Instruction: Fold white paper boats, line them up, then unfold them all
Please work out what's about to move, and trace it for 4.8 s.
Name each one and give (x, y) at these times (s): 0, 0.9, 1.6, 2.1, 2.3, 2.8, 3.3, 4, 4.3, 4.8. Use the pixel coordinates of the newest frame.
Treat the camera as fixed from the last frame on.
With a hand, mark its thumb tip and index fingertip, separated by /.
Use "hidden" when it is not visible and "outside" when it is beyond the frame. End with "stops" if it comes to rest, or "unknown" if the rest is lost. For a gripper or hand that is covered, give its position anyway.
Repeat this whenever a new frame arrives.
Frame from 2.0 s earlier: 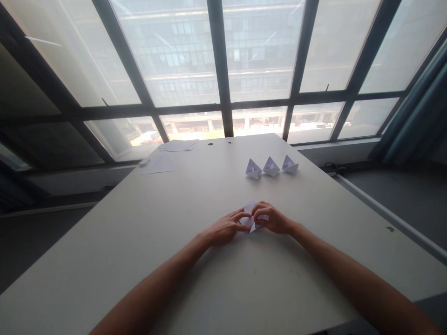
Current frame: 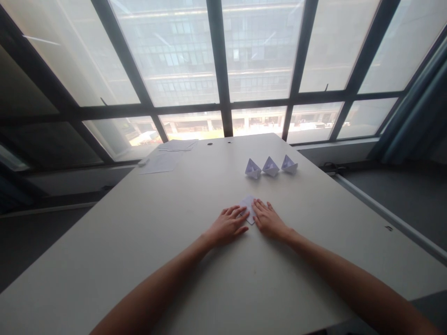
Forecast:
left hand: (247, 229)/(251, 214) (245, 225)/(251, 215) (243, 225)/(251, 217) (244, 224)/(251, 220) (245, 224)/(250, 222) (245, 225)/(249, 222) (241, 220)/(248, 221) (241, 216)/(246, 217) (239, 212)/(244, 207) (237, 211)/(243, 203)
right hand: (254, 218)/(250, 205) (262, 213)/(253, 200) (253, 219)/(245, 213) (252, 220)/(247, 218) (252, 222)/(246, 220) (250, 229)/(245, 220) (251, 225)/(244, 218) (253, 215)/(248, 216) (255, 210)/(251, 208) (257, 209)/(255, 206)

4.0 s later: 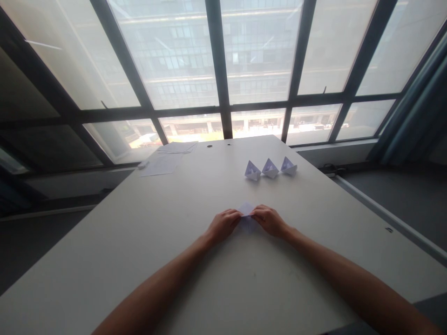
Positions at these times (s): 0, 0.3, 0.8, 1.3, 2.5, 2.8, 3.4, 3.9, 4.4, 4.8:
left hand: (241, 218)/(246, 219) (239, 214)/(244, 209) (237, 213)/(243, 205) (234, 213)/(239, 203) (239, 223)/(235, 208) (227, 210)/(228, 200) (239, 219)/(243, 210) (239, 219)/(240, 211) (239, 220)/(240, 206) (239, 214)/(243, 214)
right hand: (253, 217)/(248, 218) (255, 212)/(251, 210) (257, 211)/(255, 208) (258, 212)/(256, 209) (250, 224)/(257, 207) (251, 223)/(257, 207) (263, 209)/(263, 203) (256, 215)/(255, 212) (256, 215)/(254, 211) (254, 211)/(252, 214)

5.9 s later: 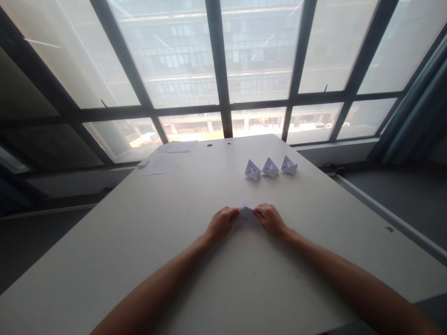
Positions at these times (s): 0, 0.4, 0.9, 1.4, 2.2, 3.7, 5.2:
left hand: (239, 213)/(244, 211) (238, 214)/(241, 205) (244, 223)/(251, 212) (247, 228)/(248, 209) (247, 228)/(247, 209) (239, 223)/(226, 207) (244, 220)/(246, 212)
right hand: (255, 212)/(253, 217) (256, 213)/(253, 210) (256, 215)/(246, 212) (243, 228)/(245, 209) (246, 226)/(246, 208) (246, 227)/(248, 210) (251, 222)/(246, 209)

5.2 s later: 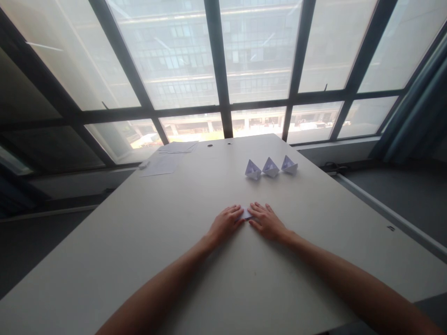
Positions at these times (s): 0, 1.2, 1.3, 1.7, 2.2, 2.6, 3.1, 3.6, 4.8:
left hand: (245, 220)/(247, 212) (242, 218)/(248, 211) (242, 217)/(248, 210) (241, 210)/(244, 207) (247, 216)/(249, 209) (240, 211)/(243, 209) (245, 216)/(241, 201) (246, 216)/(247, 215) (246, 215)/(246, 219)
right hand: (251, 222)/(247, 209) (254, 216)/(250, 209) (254, 215)/(251, 206) (255, 212)/(252, 209) (254, 211)/(248, 210) (256, 213)/(248, 209) (249, 218)/(246, 208) (249, 222)/(250, 225) (246, 224)/(255, 229)

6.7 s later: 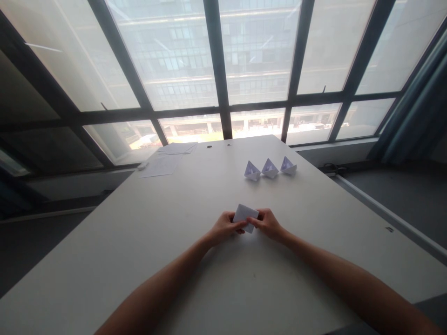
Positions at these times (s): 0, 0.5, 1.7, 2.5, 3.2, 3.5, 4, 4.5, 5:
white folded paper boat: (246, 218) (249, 214) (245, 230) (245, 233) (246, 233) (245, 231) (245, 229) (245, 222) (246, 212)
left hand: (248, 222)/(248, 224) (243, 212)/(244, 218) (247, 218)/(245, 224) (248, 218)/(244, 226) (247, 217)/(245, 225) (247, 216)/(245, 224) (245, 215)/(245, 221) (240, 210)/(242, 216) (231, 205)/(234, 206)
right hand: (247, 219)/(253, 225) (250, 215)/(254, 222) (246, 219)/(254, 226) (247, 219)/(253, 227) (247, 219)/(253, 227) (247, 218)/(253, 226) (248, 217)/(253, 225) (252, 212)/(254, 219) (262, 202)/(262, 209)

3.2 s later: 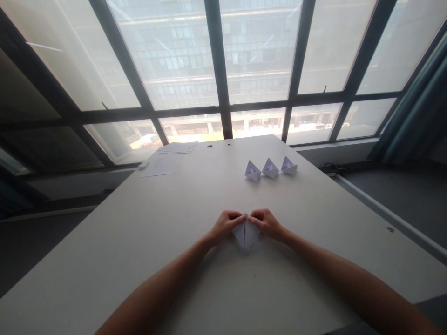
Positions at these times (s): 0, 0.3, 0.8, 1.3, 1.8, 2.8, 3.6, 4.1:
white folded paper boat: (246, 233) (245, 231) (245, 229) (245, 222) (247, 212) (251, 216) (252, 235) (240, 215)
left hand: (248, 217)/(246, 225) (247, 216)/(246, 224) (246, 214)/(245, 221) (241, 209)/(242, 215) (232, 204)/(234, 205) (241, 216)/(247, 208) (256, 226)/(255, 234) (242, 212)/(247, 211)
right hand: (248, 218)/(253, 226) (248, 218)/(253, 225) (249, 216)/(253, 224) (253, 211)/(254, 219) (262, 201)/(262, 209) (270, 197)/(269, 202) (258, 205)/(257, 209) (245, 218)/(253, 228)

